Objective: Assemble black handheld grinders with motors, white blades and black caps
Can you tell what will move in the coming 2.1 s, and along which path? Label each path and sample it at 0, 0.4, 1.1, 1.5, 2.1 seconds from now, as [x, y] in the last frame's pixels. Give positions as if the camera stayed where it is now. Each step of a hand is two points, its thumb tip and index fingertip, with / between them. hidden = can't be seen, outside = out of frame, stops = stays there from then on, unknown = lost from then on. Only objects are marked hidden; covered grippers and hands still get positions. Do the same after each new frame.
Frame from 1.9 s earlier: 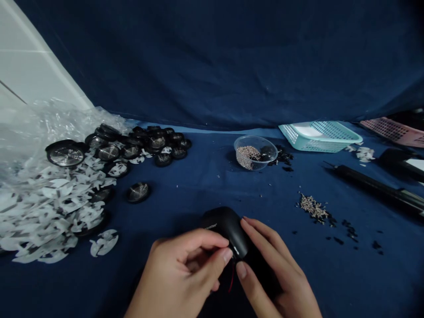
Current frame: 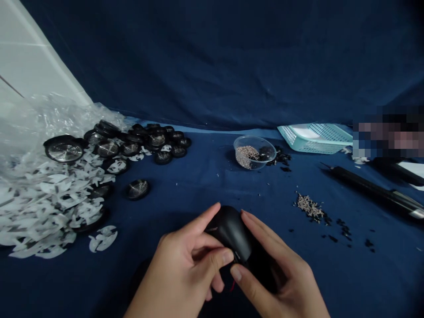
black grinder housing: [236, 236] [236, 237] [231, 239] [230, 242] [228, 242]
small circuit board with red wire: [235, 257] [236, 252] [237, 257] [241, 263] hidden
left hand: [233, 245]/[218, 208] [238, 241]/[223, 211] [230, 249]/[228, 209] [236, 255]/[243, 214] [238, 245]/[239, 218]
right hand: [238, 264]/[241, 218] [238, 257]/[240, 218] [236, 265]/[239, 218] [237, 272]/[237, 219] [240, 263]/[225, 220]

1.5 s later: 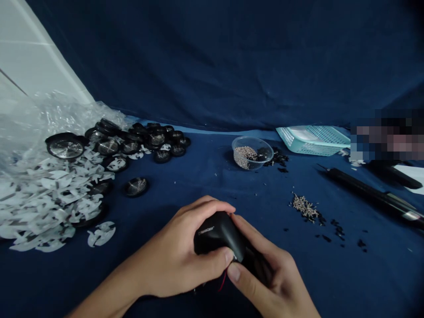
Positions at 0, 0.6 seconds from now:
left hand: [229, 250]/[238, 212] [232, 241]/[234, 216]
right hand: [230, 267]/[232, 217] [231, 257]/[220, 217]

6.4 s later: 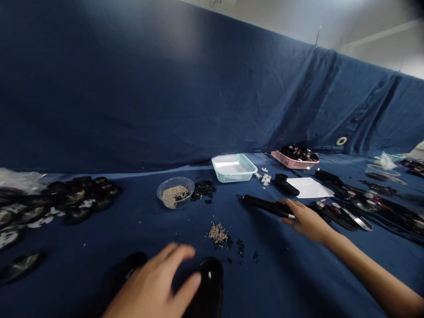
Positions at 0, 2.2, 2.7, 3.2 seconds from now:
black electric screwdriver: [270, 207] [356, 282] [349, 287] [345, 287]
small screw: hidden [263, 263] [265, 290] [261, 293]
left hand: [189, 268]/[194, 251] [261, 266]/[262, 268] [263, 297]/[267, 299] [258, 301]/[266, 307]
right hand: [281, 216]/[279, 204] [414, 282]/[389, 263] [420, 278]/[385, 265] [415, 276]/[379, 264]

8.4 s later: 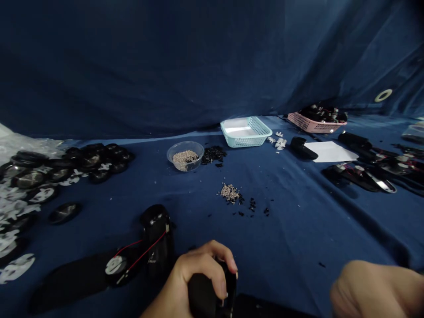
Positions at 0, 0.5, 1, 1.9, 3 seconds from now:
black grinder housing: [212, 293] [217, 301] [223, 256] [220, 253] [220, 253]
black electric screwdriver: hidden hidden [372, 233] [344, 221] [364, 240]
left hand: outside/[219, 299] outside/[216, 251] [226, 237]/[226, 222] [249, 218]/[248, 212] [265, 257]/[272, 240]

